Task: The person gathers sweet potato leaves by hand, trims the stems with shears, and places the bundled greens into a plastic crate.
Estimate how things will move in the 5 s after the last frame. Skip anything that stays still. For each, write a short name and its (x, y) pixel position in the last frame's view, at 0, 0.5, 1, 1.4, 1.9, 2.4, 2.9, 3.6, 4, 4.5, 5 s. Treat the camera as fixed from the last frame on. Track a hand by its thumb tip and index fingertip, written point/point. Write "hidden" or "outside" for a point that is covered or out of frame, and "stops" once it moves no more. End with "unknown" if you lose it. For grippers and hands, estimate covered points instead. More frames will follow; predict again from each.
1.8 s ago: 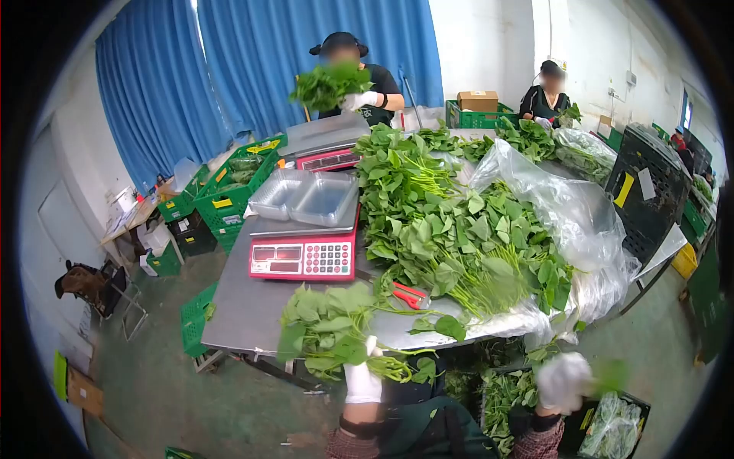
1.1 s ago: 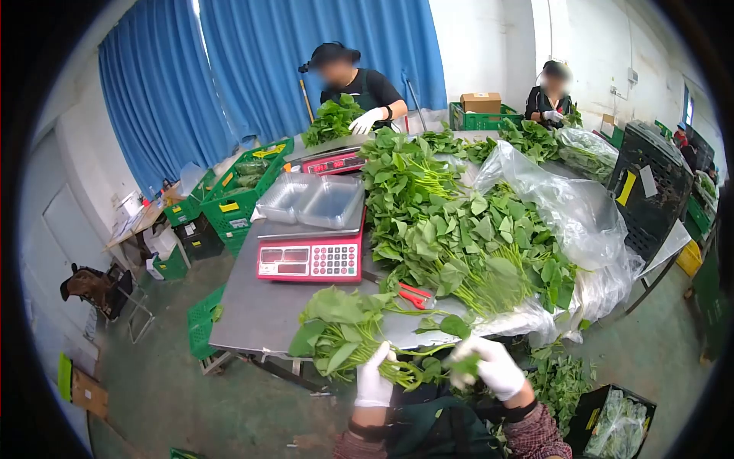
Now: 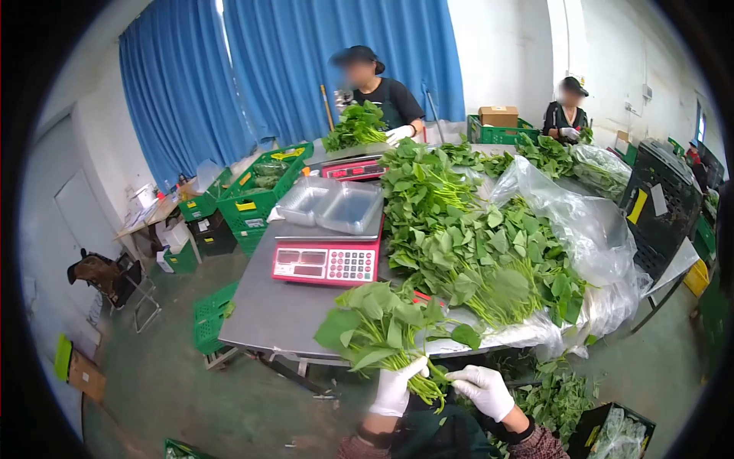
large bunch of sweet potato leaves: (378, 330) (390, 329) (374, 329) (392, 331) (358, 323) (325, 335) (329, 344) (331, 334) (343, 337) (378, 330) (350, 335)
single sweet potato sprig: hidden hidden hidden hidden (417, 309) (417, 309) (399, 285) hidden hidden hidden hidden
left hand: (424, 360)/(422, 358) (415, 359)/(427, 356) (415, 365)/(426, 358) (428, 371)/(433, 367) (394, 346)/(403, 352) (361, 340)/(369, 331) (379, 347)/(380, 341) (381, 344)/(382, 338) (396, 353)/(396, 341) (426, 368)/(425, 359) (394, 351)/(396, 347)
right hand: (460, 382)/(456, 370) (439, 384)/(437, 378) (415, 397)/(414, 369) (431, 363)/(435, 354) (476, 398)/(466, 390) (485, 357)/(484, 324) (446, 325)/(450, 315) (471, 372)/(469, 371) (439, 379)/(443, 378) (428, 365)/(426, 359) (493, 380)/(498, 384)

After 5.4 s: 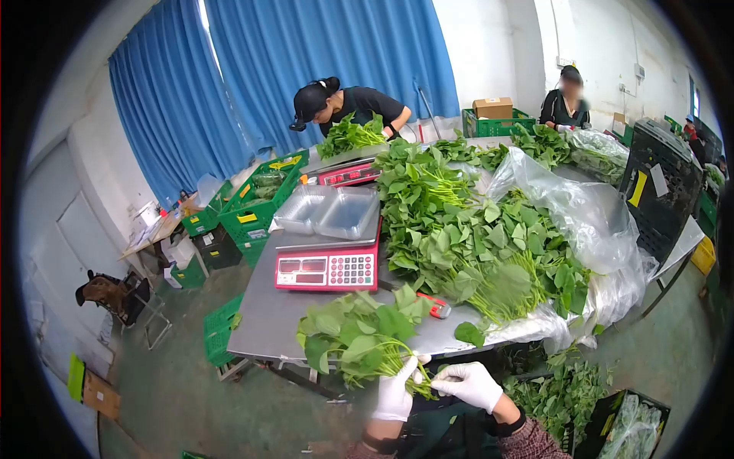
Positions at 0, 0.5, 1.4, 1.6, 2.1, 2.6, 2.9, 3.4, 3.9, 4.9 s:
large bunch of sweet potato leaves: (361, 342) (371, 340) (329, 346) (353, 338) (349, 338) (364, 339) (371, 341) (380, 331) (360, 335) (382, 339)
handful of sweet potato stems: hidden hidden (469, 280) (469, 280) (455, 266) (427, 273) (408, 294) hidden hidden hidden
left hand: (411, 359)/(412, 353) (418, 363)/(419, 350) (376, 350)/(379, 343) (393, 352)/(395, 346) (394, 353)/(396, 346) (420, 350)/(423, 341) (428, 355)/(429, 340) (424, 367)/(426, 361) (418, 354)/(416, 347) (425, 365)/(421, 355)
right hand: (435, 385)/(436, 386) (438, 366)/(446, 366) (502, 318)/(505, 314) (490, 316)/(495, 314) (486, 288)/(487, 290) (474, 303)/(466, 297) (457, 342)/(448, 332) (445, 371)/(445, 370) (609, 356)/(618, 323) (460, 385)/(462, 376)

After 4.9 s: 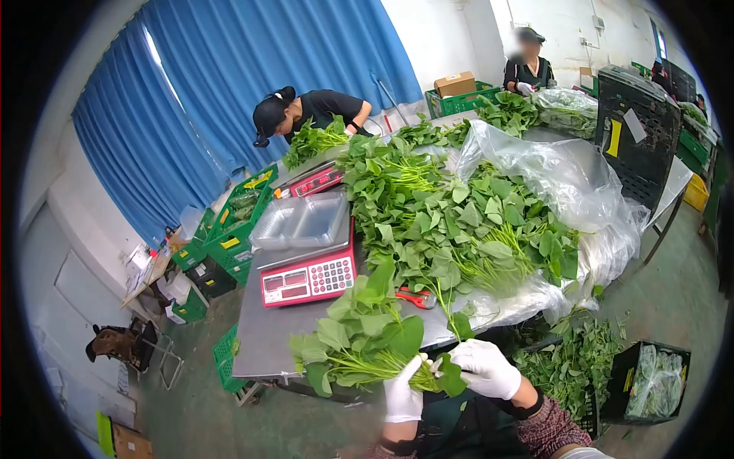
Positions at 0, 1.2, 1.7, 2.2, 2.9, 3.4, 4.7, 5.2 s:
large bunch of sweet potato leaves: (365, 342) (343, 342) (349, 341) (333, 333) (372, 328) (320, 346) (333, 352) (336, 343)
left hand: (415, 360)/(411, 350) (399, 350)/(389, 344) (417, 361)/(404, 344) (369, 352)/(374, 343) (413, 374)/(418, 364) (370, 360)/(364, 339) (394, 356)/(386, 350) (395, 351)/(390, 347)
right hand: (449, 377)/(450, 368) (576, 383)/(560, 396) (412, 352)/(410, 333) (507, 403)/(509, 403) (420, 348)/(421, 344) (510, 346)/(514, 335) (422, 359)/(424, 355) (540, 338)/(502, 353)

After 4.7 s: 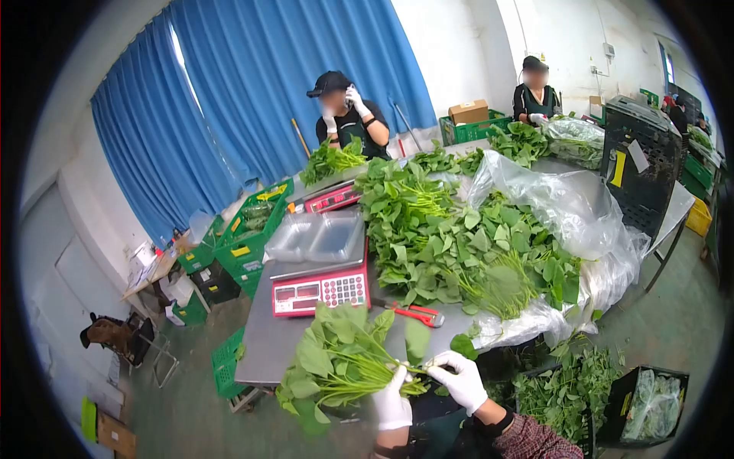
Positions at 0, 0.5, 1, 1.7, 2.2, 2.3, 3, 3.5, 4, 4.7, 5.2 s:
large bunch of sweet potato leaves: (344, 361) (348, 354) (354, 357) (370, 349) (375, 346) (345, 348) (338, 353) (332, 361) (331, 369) (342, 356) (347, 347)
handful of sweet potato stems: hidden hidden hidden hidden hidden hidden (511, 244) (535, 191) (427, 290) (372, 337) hidden
left hand: (403, 368)/(395, 363) (404, 363)/(399, 360) (415, 372)/(412, 361) (419, 376)/(419, 365) (406, 370)/(416, 371) (385, 366)/(393, 366) (392, 373)/(390, 365) (386, 372)/(384, 364) (391, 373)/(388, 367) (412, 358)/(404, 351) (397, 350)/(399, 344)
right hand: (430, 372)/(431, 369) (542, 350)/(506, 365) (463, 348)/(462, 339) (414, 371)/(419, 360) (430, 383)/(428, 377) (442, 387)/(443, 384) (515, 281)/(525, 276) (531, 227)/(528, 223) (456, 309)/(451, 293) (436, 355)/(436, 343) (528, 353)/(534, 343)

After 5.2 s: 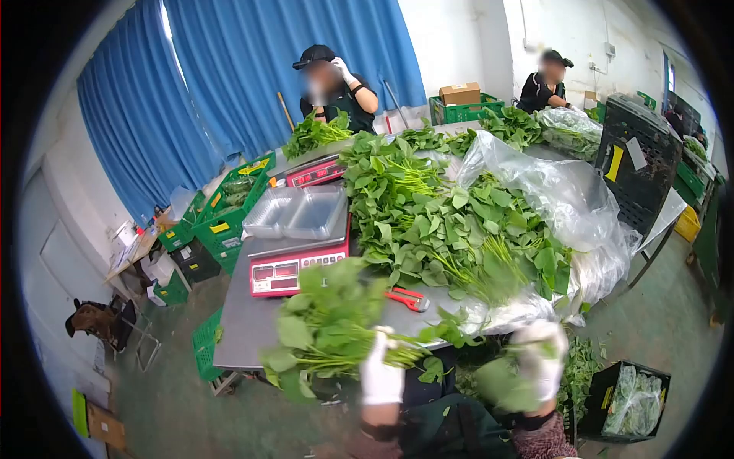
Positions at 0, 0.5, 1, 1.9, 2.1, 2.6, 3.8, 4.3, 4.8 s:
large bunch of sweet potato leaves: (327, 333) (333, 337) (336, 340) (316, 344) (340, 339) (305, 343) (314, 336) (314, 342) (319, 341)
handful of sweet potato stems: hidden hidden hidden hidden hidden hidden (503, 218) (510, 163) (491, 150)
left hand: (380, 337)/(382, 330) (396, 358)/(390, 347) (400, 354)/(397, 342) (381, 360)/(378, 346) (397, 364)/(399, 345) (341, 362)/(344, 355) (373, 358)/(369, 342) stops
right hand: (522, 347)/(530, 337) (429, 381)/(427, 341) (459, 353)/(449, 351) (446, 347)/(445, 335) (416, 371)/(412, 362) (435, 386)/(432, 372) (515, 265)/(522, 255) (537, 220)/(538, 211) (525, 224)/(518, 229)

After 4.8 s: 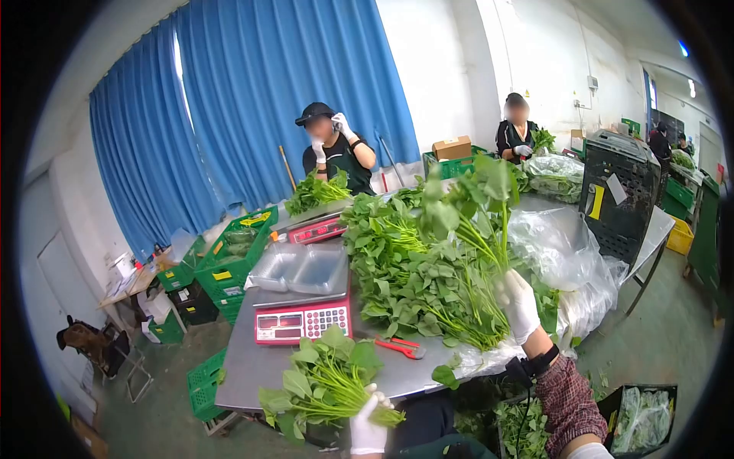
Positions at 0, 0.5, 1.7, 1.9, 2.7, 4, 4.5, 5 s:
large bunch of sweet potato leaves: (325, 384) (323, 389) (340, 386) (331, 394) (332, 388) (304, 397) (308, 395) (334, 382)
handful of sweet potato stems: (476, 212) (411, 263) (387, 350) (387, 350) (387, 350) (381, 347) (352, 372) (361, 382)
left hand: (373, 398)/(372, 388) (374, 401)/(371, 391) (399, 402)/(389, 392) (396, 407)/(386, 397) (402, 406)/(390, 398) (345, 405)/(340, 396) (375, 404)/(364, 393) (384, 407)/(369, 390)
right hand: (508, 274)/(502, 279) (452, 324)/(455, 307) (415, 405)/(407, 387) (411, 411)/(410, 395) (405, 412)/(409, 385) (431, 364)/(427, 350) (427, 394)/(421, 380) (405, 409)/(404, 393)

